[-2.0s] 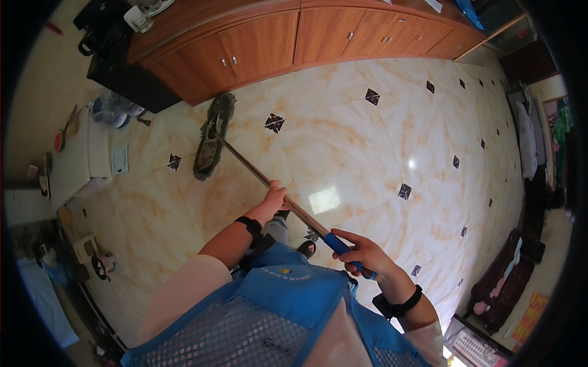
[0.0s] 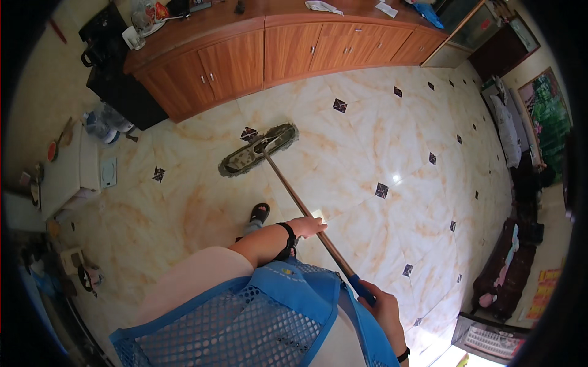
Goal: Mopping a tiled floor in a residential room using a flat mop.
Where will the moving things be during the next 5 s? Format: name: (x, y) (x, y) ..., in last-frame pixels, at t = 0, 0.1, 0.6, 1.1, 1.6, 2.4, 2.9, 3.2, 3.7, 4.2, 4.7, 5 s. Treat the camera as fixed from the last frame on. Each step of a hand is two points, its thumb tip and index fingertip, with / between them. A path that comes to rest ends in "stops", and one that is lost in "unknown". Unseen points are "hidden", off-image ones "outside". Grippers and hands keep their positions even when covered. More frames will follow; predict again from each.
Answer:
flat mop with metal pole and blue grip: (290, 191) (290, 188) (278, 172) (263, 149) (232, 132) (198, 153) (209, 185) (218, 209) (234, 237) (243, 247) (248, 244) (246, 240)
left hand: (326, 228)/(317, 228) (324, 224)/(318, 224) (314, 206)/(310, 209) (291, 181)/(288, 184) (253, 165)/(256, 163) (221, 176)/(223, 181) (241, 205)/(242, 206) (247, 217)/(248, 220) (267, 239)/(265, 236) (269, 244)/(267, 244) (273, 243)/(270, 246) (271, 241)/(266, 242)
right hand: (362, 301)/(365, 282) (359, 296)/(361, 280) (354, 276)/(351, 262) (327, 241)/(322, 230) (290, 196)/(284, 192) (260, 214)/(254, 212) (288, 260)/(280, 250) (296, 287)/(289, 274) (323, 318)/(319, 306) (323, 318)/(322, 306) (325, 310)/(327, 300) (321, 307)/(323, 296)

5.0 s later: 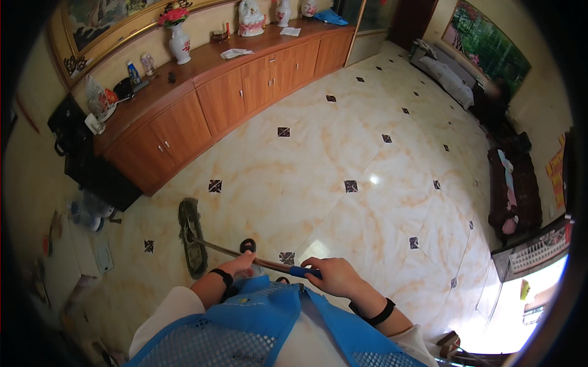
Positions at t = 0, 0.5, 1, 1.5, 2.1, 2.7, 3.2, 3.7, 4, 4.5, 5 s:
flat mop with metal pole and blue grip: (228, 251) (221, 247) (195, 240) (165, 224) (162, 224) (199, 251) (249, 261) (236, 260) (215, 230) (188, 199) (217, 210)
left hand: (255, 254)/(254, 259) (259, 259)/(257, 265) (244, 266)/(242, 271) (199, 243)/(198, 245) (191, 246)/(194, 245) (242, 265)/(242, 266) (298, 286)/(302, 285) (278, 295)/(276, 297) (248, 257)/(247, 260) (215, 219)/(205, 213) (240, 231)/(222, 231)
right hand: (308, 277)/(306, 267) (314, 283)/(310, 273) (283, 293)/(276, 276) (210, 261)/(210, 248) (209, 269)/(206, 253) (289, 316)/(283, 301) (357, 345)/(358, 329) (312, 359)/(310, 336) (280, 311)/(278, 287) (224, 256)/(230, 242) (280, 264)/(277, 254)

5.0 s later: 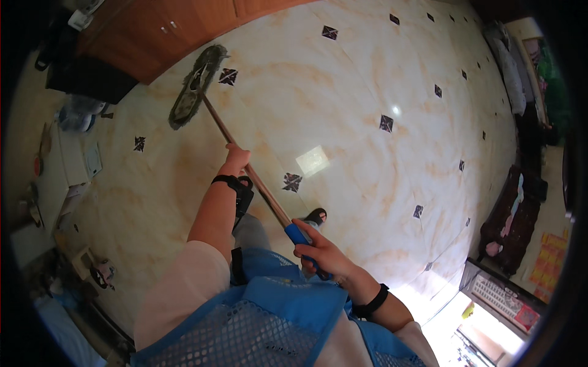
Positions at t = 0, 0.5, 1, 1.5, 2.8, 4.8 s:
flat mop with metal pole and blue grip: (222, 128) (299, 175) (317, 165) (347, 162) (414, 185) (464, 165)
left hand: (248, 153)/(225, 146) (310, 193)/(292, 188) (321, 177)/(303, 176) (344, 174)/(326, 176) (419, 202)/(399, 199) (465, 191)/(457, 183)
right hand: (298, 250)/(295, 223) (387, 279)/(379, 258) (414, 248)/(403, 230) (445, 233)/(432, 216) (474, 257)/(468, 242) (498, 237)/(494, 228)

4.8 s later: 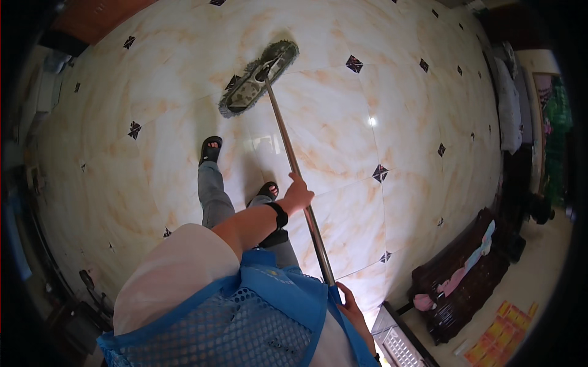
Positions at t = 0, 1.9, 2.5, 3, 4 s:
flat mop with metal pole and blue grip: (285, 136) (364, 100) (396, 153) (407, 171) (412, 72)
left hand: (309, 192)/(294, 174) (357, 135)/(354, 136) (392, 194)/(389, 192) (403, 207)/(393, 200) (408, 102)/(396, 98)
right hand: (332, 306)/(338, 284) (431, 213)/(423, 198) (431, 274)/(428, 259) (429, 276)/(432, 259) (451, 141)/(442, 132)

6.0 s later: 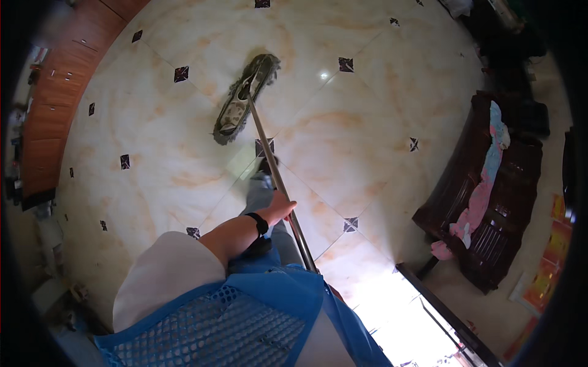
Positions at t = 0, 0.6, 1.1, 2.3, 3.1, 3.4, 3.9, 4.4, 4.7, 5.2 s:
flat mop with metal pole and blue grip: (268, 154) (257, 69) (274, 53) (381, 207) (387, 164) (391, 117) (391, 61) (405, 70) (422, 114) (426, 189)
left hand: (296, 203)/(286, 193) (275, 99)/(261, 100) (289, 82)/(263, 75) (383, 254)/(367, 236) (390, 202)/(378, 191) (393, 149)/(381, 142) (392, 90)/(383, 88) (405, 103)/(396, 99) (418, 149)/(407, 144) (419, 222)/(409, 217)
right hand: (324, 291)/(329, 269) (327, 175)/(324, 154) (345, 125)/(339, 113) (394, 328)/(397, 314) (415, 286)/(414, 267) (432, 229)/(425, 213) (427, 126)/(418, 119) (441, 149)/(434, 141) (448, 212)/(444, 200) (427, 300)/(426, 288)

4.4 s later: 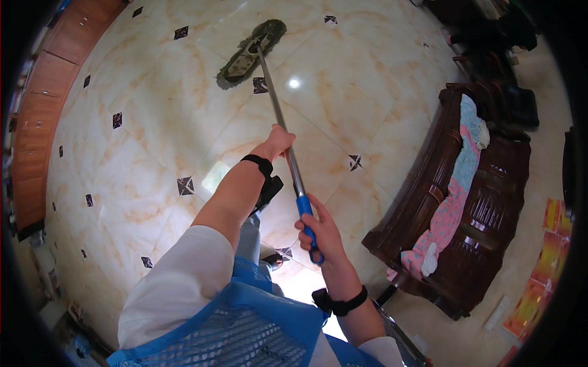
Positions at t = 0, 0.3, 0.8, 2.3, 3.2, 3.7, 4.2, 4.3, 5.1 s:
flat mop with metal pole and blue grip: (274, 98) (308, 152) (333, 238) (294, 151) (246, 76) (237, 30) outside outside (328, 52)
left hand: (293, 136)/(283, 131) (320, 190)/(307, 184) (335, 267)/(324, 261) (312, 192)/(298, 185) (284, 105)/(284, 110) (276, 51)/(275, 57) (271, 17)/(271, 20) (276, 17)/(276, 20) (357, 98)/(352, 104)
right hand: (305, 216)/(309, 197) (329, 287)/(334, 266) (333, 354)/(337, 340) (328, 306)/(335, 280) (323, 146)/(316, 129) (313, 59)/(306, 56) (301, 10)/(297, 15) (305, 12)/(301, 16) (384, 138)/(377, 130)

